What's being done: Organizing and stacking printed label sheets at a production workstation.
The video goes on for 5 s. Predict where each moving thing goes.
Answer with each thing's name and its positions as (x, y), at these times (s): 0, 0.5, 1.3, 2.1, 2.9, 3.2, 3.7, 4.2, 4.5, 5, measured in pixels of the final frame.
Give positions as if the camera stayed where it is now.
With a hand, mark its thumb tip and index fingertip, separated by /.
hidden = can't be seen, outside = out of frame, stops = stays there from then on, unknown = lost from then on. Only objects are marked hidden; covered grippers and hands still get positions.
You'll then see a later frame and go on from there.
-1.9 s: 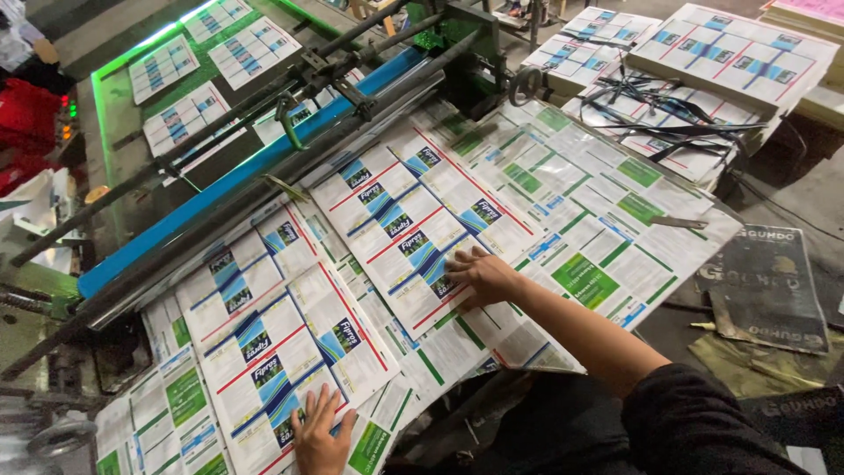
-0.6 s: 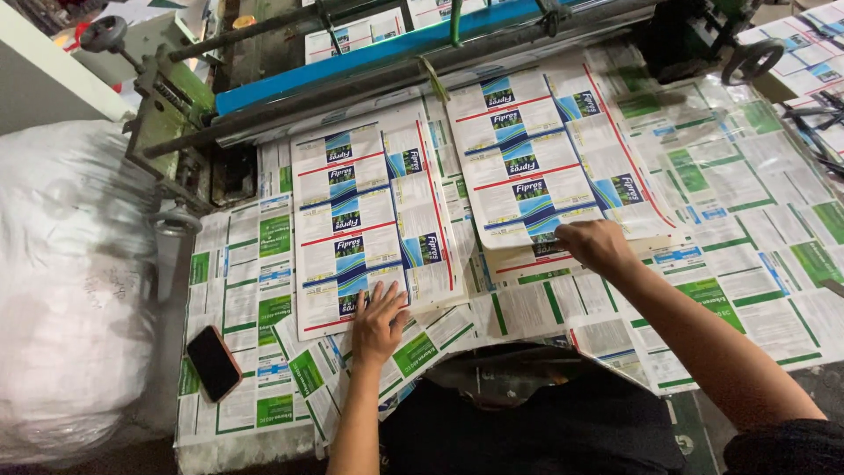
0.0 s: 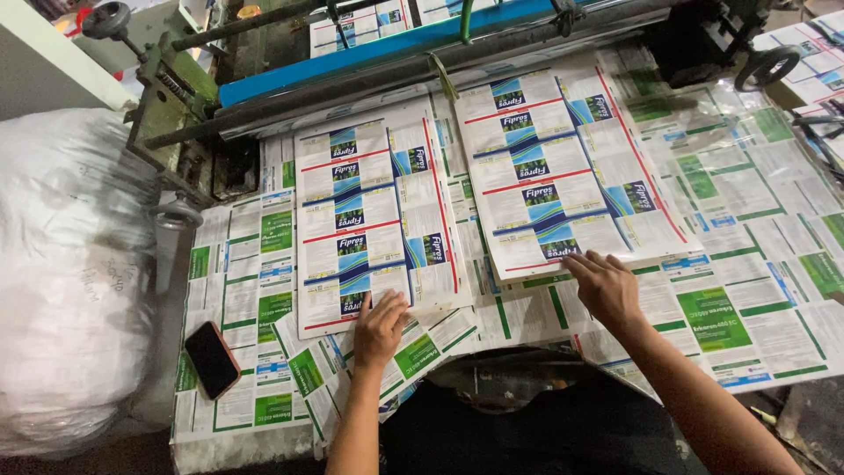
printed Fipros label sheet: (564, 169) (556, 146) outside stops
printed Fipros label sheet: (372, 222) (370, 225) (361, 221) (363, 191) (345, 27) stops
printed Fipros label sheet: hidden (564, 179) (564, 179) (564, 179) (564, 179) (564, 179) (573, 154) (557, 174) (548, 157) (543, 132)
left hand: (407, 312)/(406, 303) (404, 314)/(404, 307) (391, 303)/(398, 298) (384, 266)/(393, 258) (408, 317)/(400, 291) (405, 313)/(398, 292) (398, 306)/(394, 299) (401, 313)/(396, 312) stops
right hand: (583, 269)/(563, 260) (569, 239)/(552, 226) (566, 230)/(566, 214) (569, 228)/(568, 214) (550, 287)/(546, 247) (543, 276)/(544, 244) (571, 244)/(556, 233) (569, 271)/(553, 255) (559, 252)/(545, 236) (548, 234)/(531, 206)

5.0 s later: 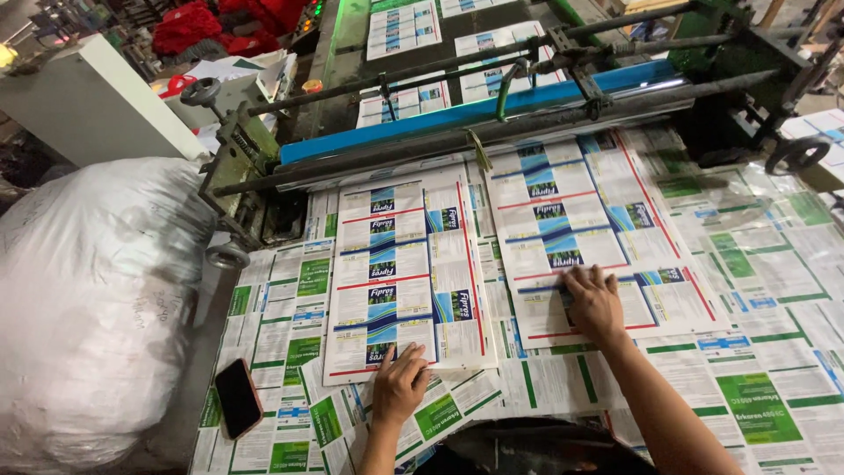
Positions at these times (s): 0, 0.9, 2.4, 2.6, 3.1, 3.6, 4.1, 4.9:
printed Fipros label sheet: (574, 201) (514, 74) (514, 74) (514, 74) (514, 74) hidden hidden hidden
printed Fipros label sheet: (402, 270) (402, 266) (410, 206) stops
printed Fipros label sheet: (620, 303) (620, 303) (620, 303) (620, 303) (620, 303) (620, 303) (583, 238) (591, 242)
left hand: (427, 368)/(423, 363) (415, 344)/(423, 334) (426, 368)/(419, 342) (424, 365)/(420, 344) (426, 356)/(423, 343) stops
right hand: (577, 298)/(560, 269) (575, 288)/(573, 277) (575, 344)/(574, 302) (575, 344)/(570, 303) (578, 344)/(566, 313) (571, 332)/(546, 317) (587, 315)/(571, 298) (598, 340)/(581, 319)

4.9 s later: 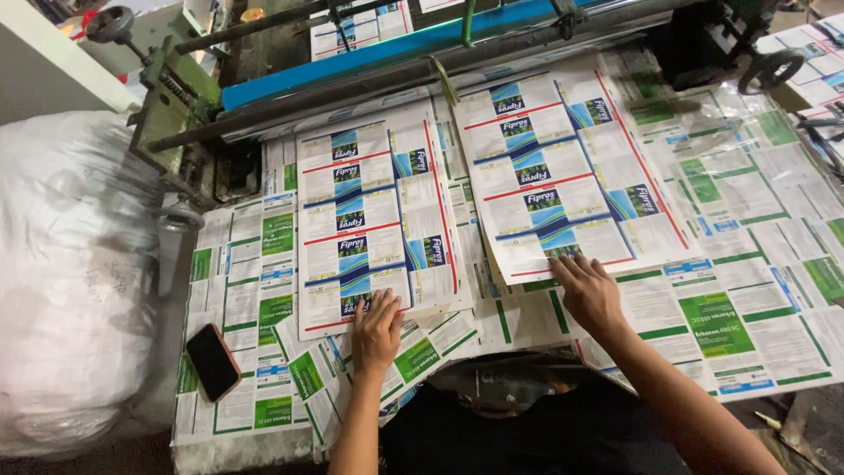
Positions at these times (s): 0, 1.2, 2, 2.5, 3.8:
printed Fipros label sheet: (564, 178) (546, 97) stops
printed Fipros label sheet: (373, 224) (363, 212) (369, 212) (370, 192) (364, 30)
printed Fipros label sheet: hidden (579, 195) (579, 195) (579, 195) (563, 185)
left hand: (401, 310)/(398, 298) (380, 286)/(382, 282) (383, 292)/(394, 281) (401, 269)/(399, 255) (405, 314)/(404, 301)
right hand: (572, 277)/(555, 259) (546, 229)/(545, 207) (546, 231)/(548, 209) (541, 239)/(548, 221) (560, 262)/(542, 247)

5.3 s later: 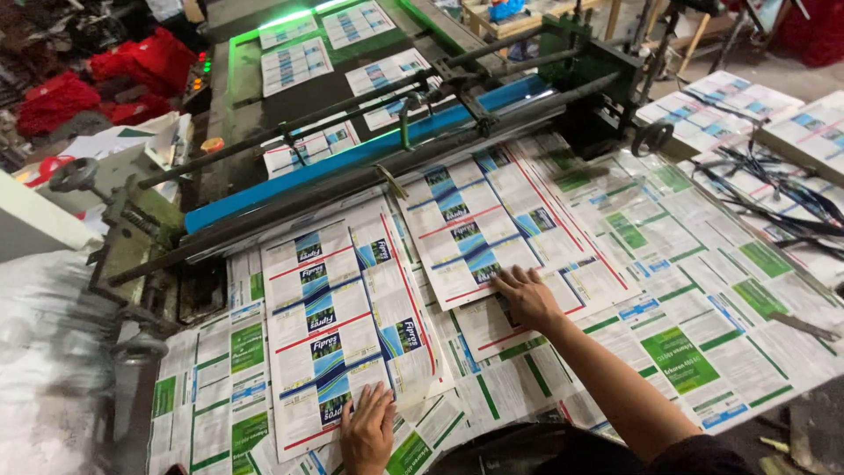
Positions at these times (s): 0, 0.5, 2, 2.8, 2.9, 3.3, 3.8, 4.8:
printed Fipros label sheet: (491, 222) (417, 106) (417, 106) (417, 106) (417, 106) hidden hidden hidden
printed Fipros label sheet: (346, 323) (338, 309) (339, 270) (338, 241) (338, 241) (338, 241) (338, 241) hidden
printed Fipros label sheet: (541, 317) (541, 317) (541, 317) (541, 317) (541, 317) (541, 317) (541, 317) (506, 265)
left hand: (392, 406)/(389, 392) (356, 380)/(359, 363) (360, 331)/(363, 322) (405, 410)/(396, 388) (400, 405)/(394, 384) (401, 392)/(395, 376) (391, 388)/(389, 373) (398, 392)/(394, 380)
right hand: (508, 297)/(493, 274) (506, 297)/(501, 273) (503, 291)/(507, 272) (509, 294)/(504, 279) (515, 300)/(507, 288) (526, 349)/(518, 317) (526, 341)/(518, 299) (542, 307)/(523, 297)

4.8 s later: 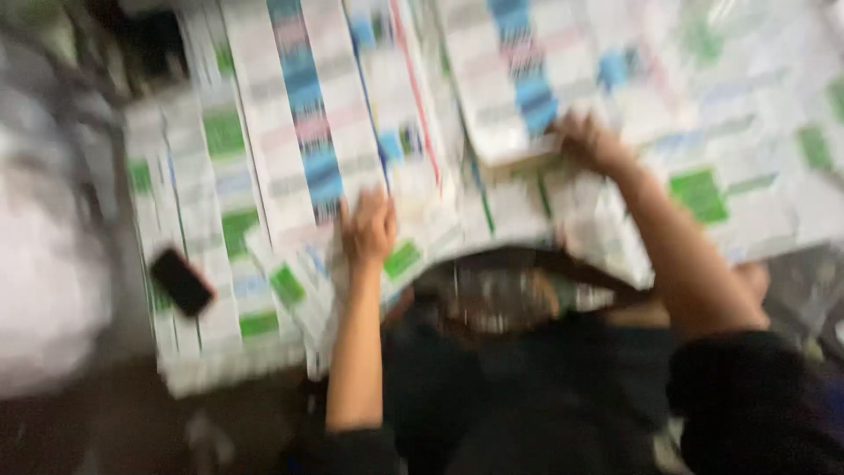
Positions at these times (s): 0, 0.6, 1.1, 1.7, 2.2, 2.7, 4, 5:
printed Fipros label sheet: (554, 59) (543, 30) outside outside outside outside outside hidden
printed Fipros label sheet: (330, 112) (330, 112) (330, 112) (330, 112) (316, 103) (325, 86) outside outside
left hand: (391, 206)/(388, 195) (391, 201)/(388, 191) (392, 204)/(389, 194) (391, 202)/(389, 199) (368, 192)/(372, 183) (359, 182)/(368, 176) (396, 217)/(384, 190) (402, 208)/(391, 186)
right hand: (564, 133)/(547, 118) (571, 155)/(543, 138) (557, 124)/(533, 101) (535, 95)/(520, 61) (535, 93)/(537, 63) (536, 95)/(539, 65) (533, 170)/(530, 120) (562, 160)/(537, 148)

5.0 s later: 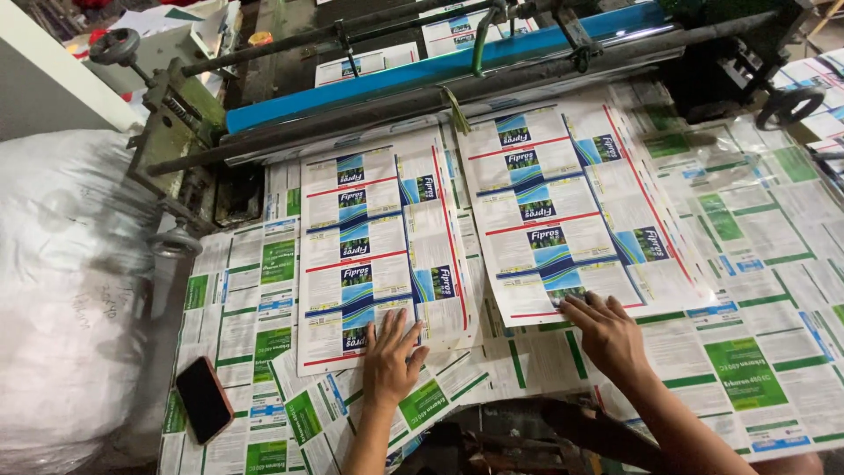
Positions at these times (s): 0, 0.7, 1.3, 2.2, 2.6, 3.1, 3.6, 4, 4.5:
printed Fipros label sheet: (578, 214) (563, 204) (562, 192) (564, 194) (560, 180) (553, 156) (546, 129) stops
printed Fipros label sheet: (378, 257) (378, 257) (378, 257) (378, 257) (378, 257) (378, 257) (365, 242) (369, 252) (374, 222)
left hand: (428, 346)/(420, 322) (428, 347)/(419, 324) (429, 345)/(420, 324) (429, 348)/(420, 325) (428, 347)/(420, 326) (419, 342)/(416, 326) (393, 311)/(399, 307) (393, 347)/(401, 333) (391, 303)/(400, 289)
right hand: (589, 317)/(563, 302) (582, 304)/(559, 286) (578, 289)/(556, 274) (576, 295)/(555, 273) (569, 274)/(550, 258) (569, 255)/(564, 231) (567, 252)/(564, 234) (560, 259)/(559, 246) (567, 255)/(565, 240)

